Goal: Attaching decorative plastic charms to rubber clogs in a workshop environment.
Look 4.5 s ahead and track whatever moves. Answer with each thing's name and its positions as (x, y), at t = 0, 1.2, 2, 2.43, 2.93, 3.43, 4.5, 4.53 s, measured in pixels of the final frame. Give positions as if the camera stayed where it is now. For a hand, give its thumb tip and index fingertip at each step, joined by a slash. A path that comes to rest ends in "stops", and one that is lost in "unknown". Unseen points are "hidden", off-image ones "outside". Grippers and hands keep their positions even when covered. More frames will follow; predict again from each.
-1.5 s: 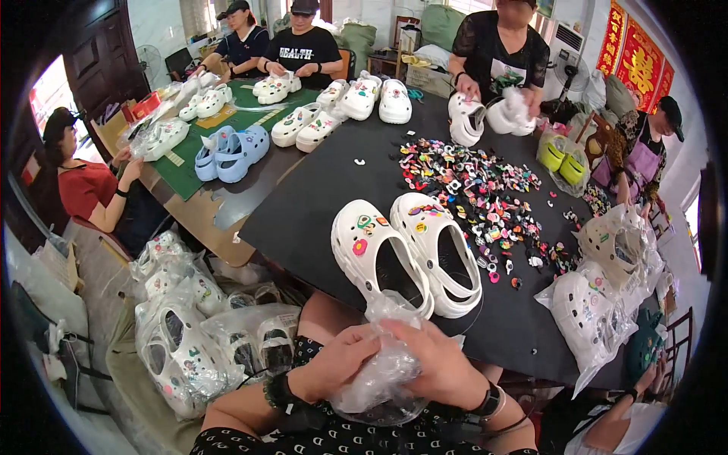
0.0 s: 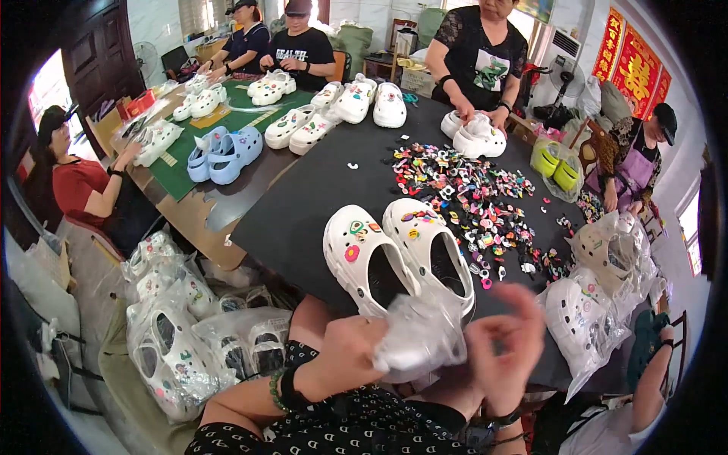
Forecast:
clear plastic bag: (419, 336) (386, 279) (386, 269) (378, 272) (380, 270) (336, 251) (306, 226) (306, 226)
white clog with avocado charm: (366, 259) (366, 259) (364, 259) (362, 257) (366, 263) (339, 238) (329, 221) (329, 221)
white clog with colorful charms: (428, 253) (428, 253) (428, 253) (428, 253) (427, 256) (399, 253) (382, 261) (382, 261)
left hand: (398, 355)/(402, 331) (389, 310)/(375, 281) (406, 343)/(396, 314) (400, 346)/(393, 321) (399, 345)/(394, 321) (303, 304)/(309, 292) (375, 247)/(384, 236) (380, 247)/(387, 232)
right hand: (478, 335)/(508, 300) (409, 284)/(412, 267) (401, 273)/(394, 234) (392, 258)/(383, 228) (459, 329)/(459, 287) (371, 319)/(393, 302) (458, 303)/(459, 300) (458, 302)/(460, 298)

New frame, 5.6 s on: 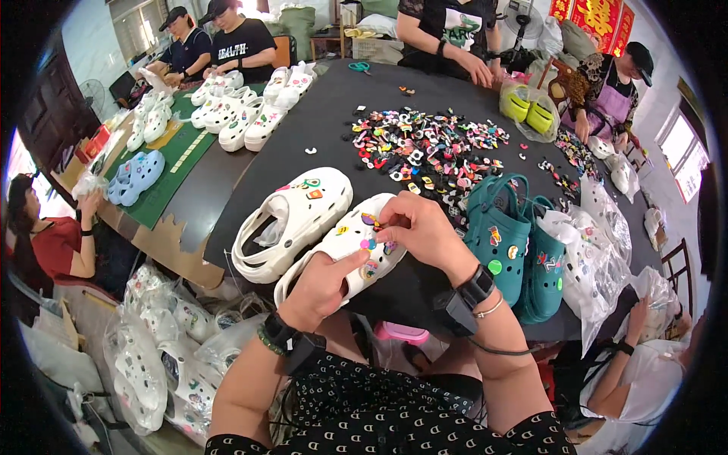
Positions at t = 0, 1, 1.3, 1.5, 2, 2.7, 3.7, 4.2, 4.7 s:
white clog with avocado charm: (293, 220) (293, 220) (293, 220) (293, 220) (293, 220) (293, 220) (296, 209) (300, 208) (207, 171)
white clog with colorful charms: (350, 248) (349, 242) (348, 242) (348, 242) (353, 248) (353, 254) (350, 248) (348, 250) (237, 185)
left hand: (366, 253)/(369, 233) (356, 242)/(362, 232) (362, 244)/(367, 231) (361, 245)/(365, 231) (368, 256)/(369, 241) (372, 260)/(373, 246) (338, 259)/(315, 239) (299, 263)/(275, 249) (201, 192)/(188, 197)
right hand: (382, 239)/(386, 225) (380, 266)/(382, 228) (379, 247)/(384, 230) (381, 237)/(381, 229) (416, 198)/(414, 174) (376, 226)/(366, 217) (438, 208)/(442, 192) (407, 269)/(412, 251) (409, 274)/(411, 256)

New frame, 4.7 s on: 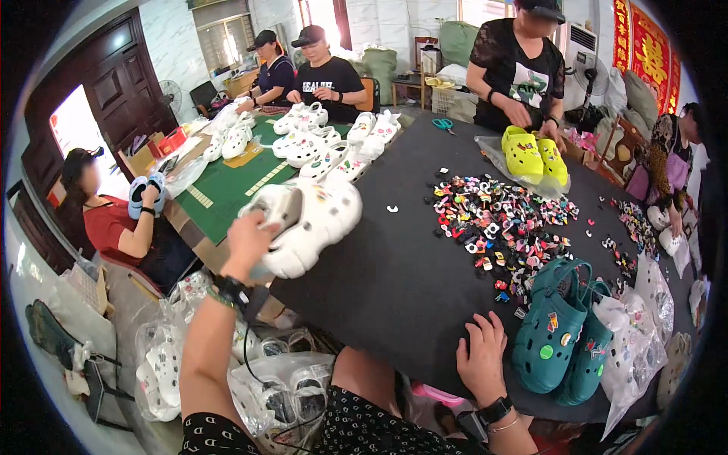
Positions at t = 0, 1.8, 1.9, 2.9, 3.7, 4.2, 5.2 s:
white clog with avocado charm: (287, 207) (220, 233) stops
white clog with colorful charms: (315, 227) (258, 214) stops
teal clog: (551, 328) (532, 328) (530, 325) (372, 315) (384, 315) (394, 306) (386, 314)
teal clog with stuffing: (589, 347) (594, 308) (592, 300) (415, 273) (419, 267) (419, 253) (415, 251)
small blue charm: hidden hidden hidden hidden (502, 293) (499, 294) (415, 320)
left hand: (277, 227)/(264, 227) (570, 303)/(564, 284) (565, 293)/(557, 274) (387, 273)/(375, 276) (393, 266)/(382, 275) (400, 267)/(389, 264) (400, 301)/(401, 260)
right hand: (465, 344)/(471, 328) (455, 341)/(453, 333) (455, 340)/(454, 331) (481, 323)/(482, 316) (512, 312)/(519, 304) (497, 299)/(507, 291) (421, 319)/(430, 310)

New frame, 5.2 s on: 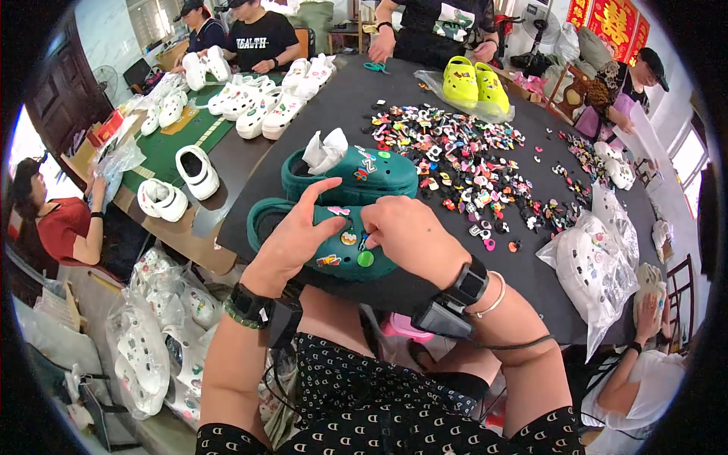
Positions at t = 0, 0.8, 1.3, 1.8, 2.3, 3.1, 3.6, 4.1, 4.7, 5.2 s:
teal clog: (336, 242) (336, 239) (351, 238) (351, 238) (351, 238) (351, 238) (351, 238) (336, 234) (332, 232) (273, 177)
teal clog with stuffing: (355, 174) (355, 174) (370, 177) (367, 177) (362, 177) (362, 177) (361, 176) (361, 176) (358, 178) (263, 127)
small blue charm: (365, 241) (367, 244) (369, 231) (369, 231) (369, 231) (369, 231) (369, 231) (372, 227) (364, 223) (292, 136)
small red charm: hidden hidden (447, 205) (446, 206) (401, 189) (387, 190) (386, 185) (387, 173) (379, 175) (283, 118)
left hand: (346, 224)/(343, 183) (349, 223)/(349, 189) (365, 161)/(337, 160) (353, 164)/(331, 167) (360, 182)/(334, 193) (362, 186)/(338, 196) (358, 178)/(335, 188) (296, 191)/(315, 182) (292, 208)/(298, 185) (234, 171)/(223, 164)
right hand: (372, 242)/(380, 231) (372, 245)/(372, 208) (458, 223)/(461, 214) (441, 207)/(448, 202) (403, 193)/(407, 185) (391, 192)/(395, 152) (387, 189)/(391, 154) (433, 263)/(435, 249) (431, 263)/(431, 251) (441, 265)/(440, 253)

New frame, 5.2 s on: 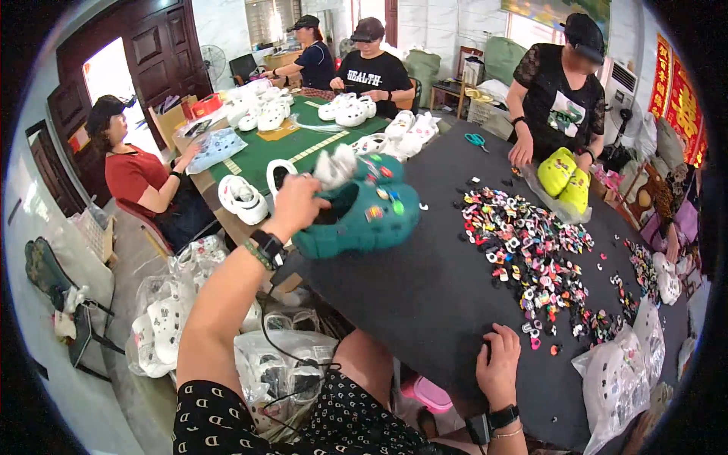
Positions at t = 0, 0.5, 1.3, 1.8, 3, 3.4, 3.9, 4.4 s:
teal clog: (358, 222) (225, 153) stops
teal clog with stuffing: (364, 173) (208, 150) stops
clear printed shoe bag: (617, 392) (617, 392) (617, 392) (608, 384) (457, 297) (453, 299) (460, 303) (462, 299)
pair of white clogs with charms: (618, 387) (618, 387) (618, 387) (611, 380) (457, 283) (454, 285) (461, 290) (465, 289)
left hand: (325, 205)/(316, 194) (293, 192)/(277, 176) (419, 296)/(419, 271) (422, 297)/(419, 276) (365, 294)/(362, 275) (380, 360)/(382, 389) (386, 377)/(378, 405) (387, 379)/(371, 409)
right hand: (486, 349)/(489, 339) (483, 352)/(487, 340) (509, 354)/(518, 341) (620, 399)/(629, 398) (476, 299)/(478, 292) (449, 378)/(445, 391) (389, 393)/(387, 399) (394, 392)/(392, 397)

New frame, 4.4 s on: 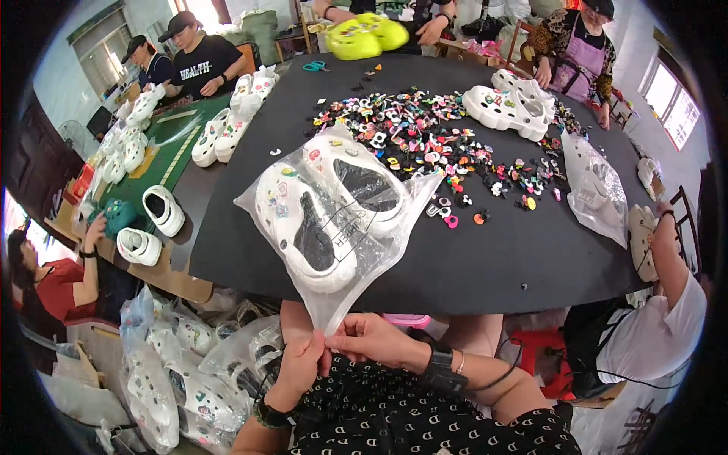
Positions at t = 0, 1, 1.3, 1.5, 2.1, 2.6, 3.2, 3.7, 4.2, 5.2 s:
clear printed shoe bag: (336, 218) (335, 219) (339, 214) (340, 213) (343, 219) (323, 207) (330, 206) (335, 252) (292, 259) (150, 362)
pair of white clogs with charms: (330, 207) (322, 203) (322, 203) (322, 203) (322, 203) (322, 203) (318, 198) (304, 251) (360, 282) (309, 210)
left hand: (316, 330)/(327, 366) (310, 322)/(311, 333) (351, 314)/(330, 288) (363, 302)/(349, 279) (341, 291)/(342, 280) (329, 255)/(322, 252) (337, 262)/(331, 255) (208, 218)/(211, 211) (169, 239)/(177, 235) (117, 370)/(78, 372)
right hand: (328, 340)/(332, 345) (453, 191)/(450, 202) (394, 258)/(395, 273) (391, 263)/(393, 275) (407, 282)/(412, 283) (361, 254)/(361, 250) (346, 204)/(360, 185) (366, 263)/(365, 239) (429, 300)/(423, 285) (287, 363)/(232, 247)

